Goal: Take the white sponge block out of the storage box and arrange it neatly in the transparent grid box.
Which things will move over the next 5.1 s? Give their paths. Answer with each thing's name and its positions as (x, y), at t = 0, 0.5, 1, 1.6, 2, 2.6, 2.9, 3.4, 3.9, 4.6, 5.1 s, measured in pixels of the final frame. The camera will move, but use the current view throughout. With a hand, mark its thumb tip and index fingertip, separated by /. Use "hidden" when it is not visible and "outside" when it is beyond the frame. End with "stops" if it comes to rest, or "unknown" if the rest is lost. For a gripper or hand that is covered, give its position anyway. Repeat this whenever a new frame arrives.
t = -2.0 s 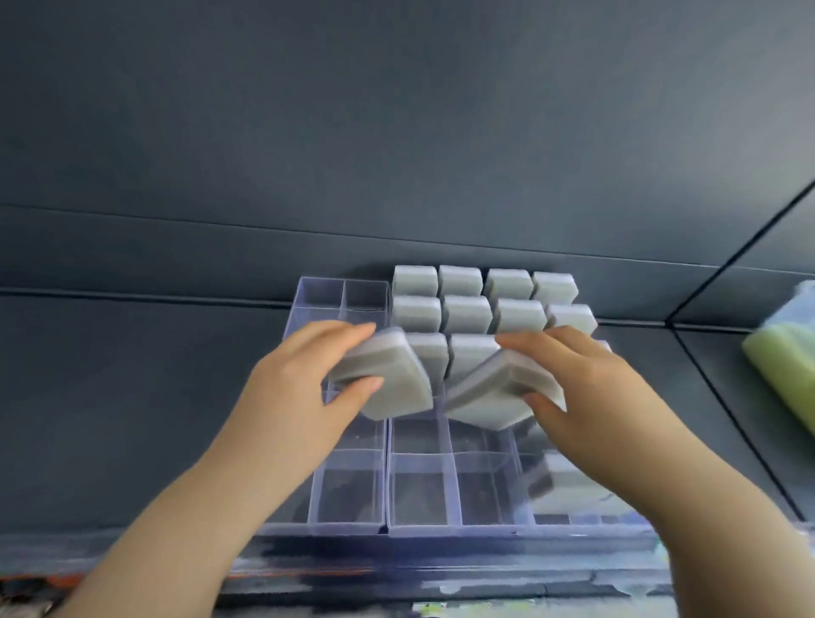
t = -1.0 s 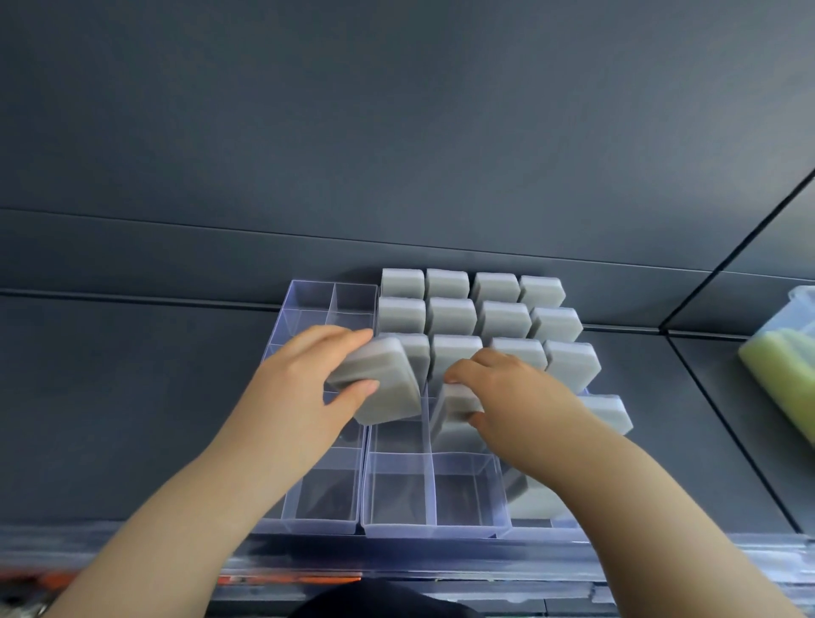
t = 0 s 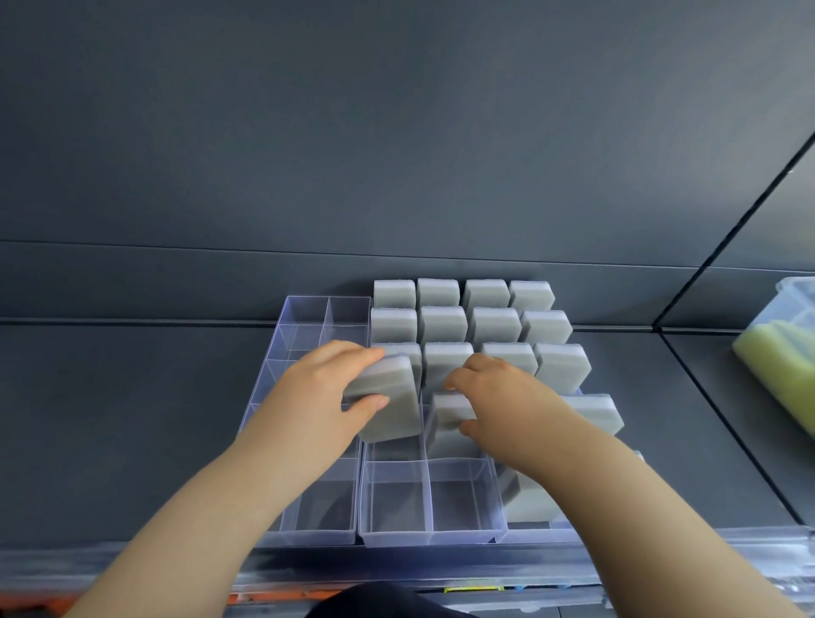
white sponge block: (387, 398) (397, 409) (399, 410) (405, 427) (407, 425) (394, 431) (394, 431) (394, 431) hidden hidden hidden
left hand: (385, 391)/(390, 342) (398, 390)/(401, 345) (399, 388)/(405, 347) (400, 417)/(407, 380) (417, 413)/(421, 359) (390, 517)/(390, 486) outside outside outside outside outside
right hand: (470, 408)/(451, 384) (463, 410)/(445, 384) (472, 415)/(450, 393) (470, 420)/(447, 396) (457, 413)/(442, 378) (471, 497)/(460, 452) outside/(470, 607) outside outside outside outside

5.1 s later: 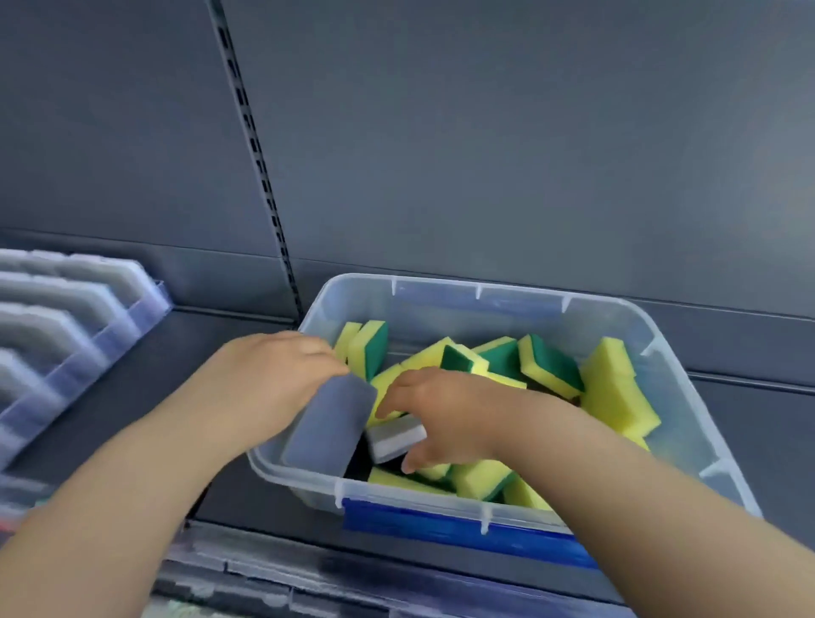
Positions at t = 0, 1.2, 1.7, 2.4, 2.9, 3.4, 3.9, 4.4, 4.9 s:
white sponge block: (329, 424) (447, 352) (460, 373) (489, 331) (465, 299) (450, 353) (480, 364) (469, 343) (471, 371)
white sponge block: (396, 437) (556, 362) (554, 399) (568, 347) (561, 398) (548, 409) (558, 394) (567, 386) (558, 368)
left hand: (287, 404)/(339, 391) (459, 337)/(462, 294) (469, 356)/(456, 324) (494, 357)/(482, 269) (463, 289)/(464, 263) (450, 343)/(453, 301) (504, 357)/(494, 321) (508, 337)/(506, 277) (524, 372)/(533, 324)
right hand: (400, 453)/(372, 404) (584, 357)/(583, 320) (576, 393)/(581, 354) (581, 349)/(597, 333) (566, 429)/(540, 376) (549, 399)/(524, 344) (583, 399)/(571, 338) (592, 379)/(591, 353) (560, 382)/(566, 326)

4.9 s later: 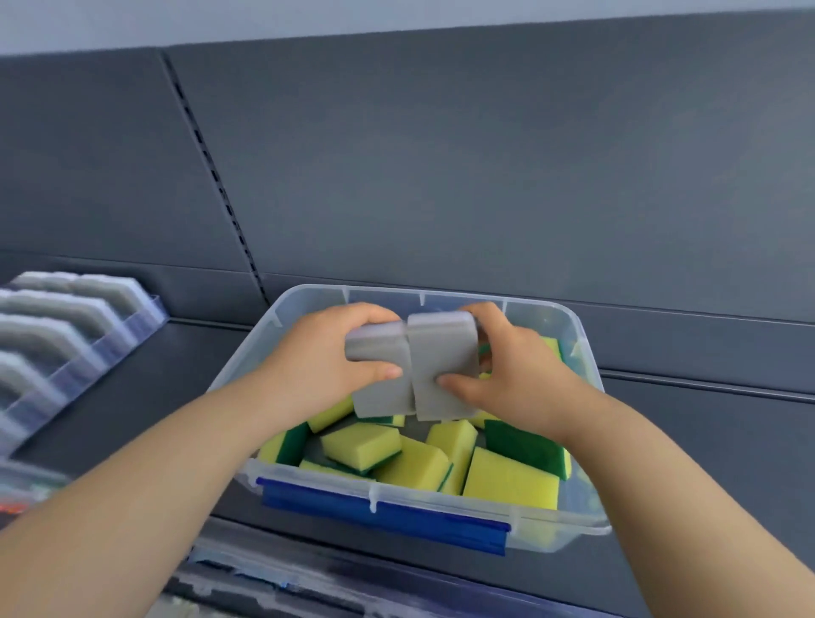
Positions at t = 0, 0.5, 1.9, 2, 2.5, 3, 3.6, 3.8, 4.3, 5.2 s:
white sponge block: (381, 370) outside outside outside outside outside outside outside outside outside
white sponge block: (443, 364) outside outside outside outside outside outside outside outside outside
left hand: (402, 367)/(406, 323) outside outside outside outside outside outside outside outside outside
right hand: (437, 376)/(448, 325) outside outside outside outside outside outside outside outside outside

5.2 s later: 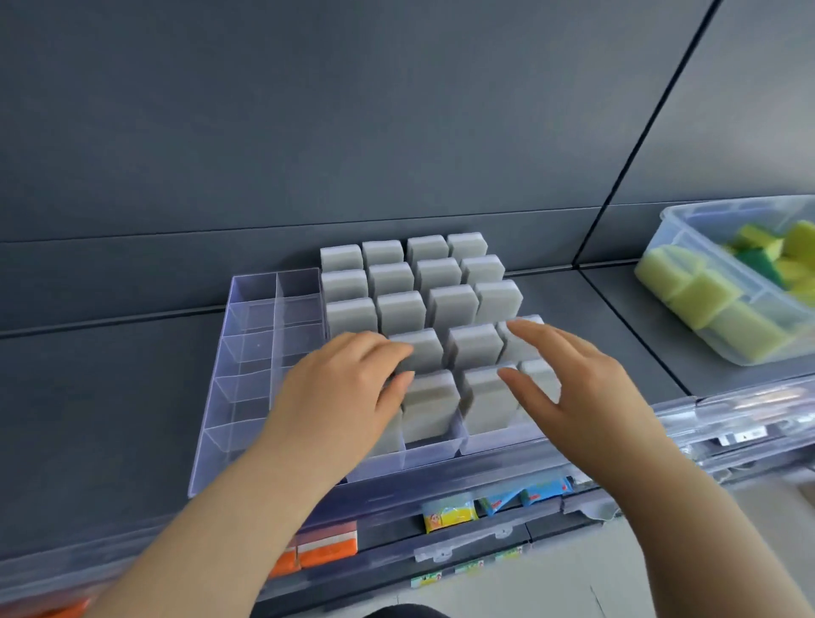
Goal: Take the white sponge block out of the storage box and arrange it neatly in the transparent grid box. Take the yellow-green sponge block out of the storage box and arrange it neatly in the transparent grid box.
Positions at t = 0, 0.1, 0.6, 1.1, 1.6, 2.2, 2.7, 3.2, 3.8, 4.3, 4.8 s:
yellow-green sponge block: hidden hidden (771, 277) (771, 277) (771, 277) (771, 277) (738, 278) (780, 268) outside outside (813, 498)
yellow-green sponge block: hidden hidden (760, 242) (760, 242) (760, 242) (753, 246) outside outside outside outside outside
left hand: (408, 373)/(407, 357) (457, 376)/(455, 356) outside outside outside (794, 282)/(786, 259) (760, 275)/(749, 240) outside/(790, 240) outside outside outside
right hand: (500, 372)/(500, 321) (557, 377)/(556, 328) outside outside outside (774, 250)/(754, 230) outside outside outside outside outside

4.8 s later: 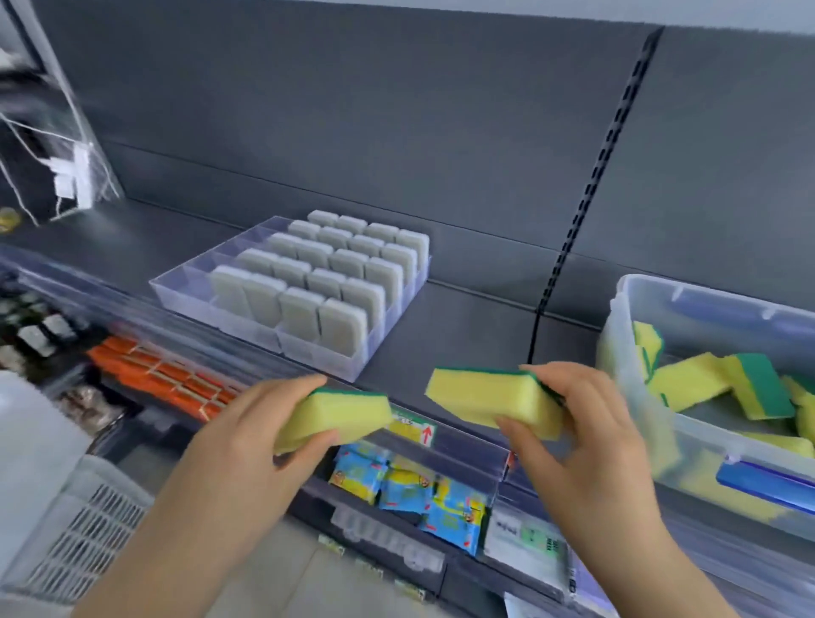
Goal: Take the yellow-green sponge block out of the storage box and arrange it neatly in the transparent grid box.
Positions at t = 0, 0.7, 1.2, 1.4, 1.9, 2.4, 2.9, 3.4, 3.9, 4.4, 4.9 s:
yellow-green sponge block: (334, 418) (193, 221) (171, 197) (164, 195) (159, 190) (162, 194) (167, 195) (235, 194) (254, 205) (258, 222) (255, 223)
yellow-green sponge block: (494, 399) (301, 185) (209, 155) (235, 173) (257, 199) (259, 202) (264, 216) (277, 209) stops
left hand: (337, 435)/(324, 386) (185, 231)/(180, 193) (158, 205)/(161, 176) (154, 200)/(160, 175) (148, 196)/(156, 172) (151, 201)/(161, 177) (159, 202)/(168, 179) (233, 189)/(246, 173) (253, 201)/(266, 196) (247, 222)/(267, 215) (201, 128)/(220, 118)
right hand: (506, 423)/(519, 378) (312, 194)/(314, 161) (212, 157)/(212, 137) (239, 166)/(242, 157) (263, 190)/(265, 185) (269, 192)/(268, 189) (275, 213)/(272, 206) (268, 211)/(281, 200) (260, 215)/(276, 199) (261, 222)/(270, 207) (211, 106)/(233, 86)

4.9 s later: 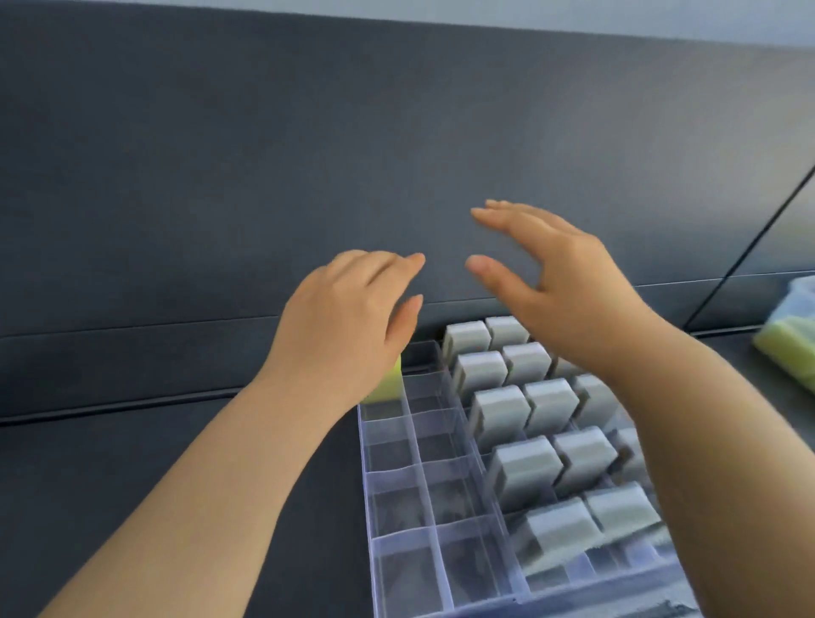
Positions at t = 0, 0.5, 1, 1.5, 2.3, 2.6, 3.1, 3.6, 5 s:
left hand: (411, 294)/(410, 260) outside outside outside outside outside outside outside outside
right hand: (471, 256)/(469, 201) outside outside outside outside outside outside outside outside

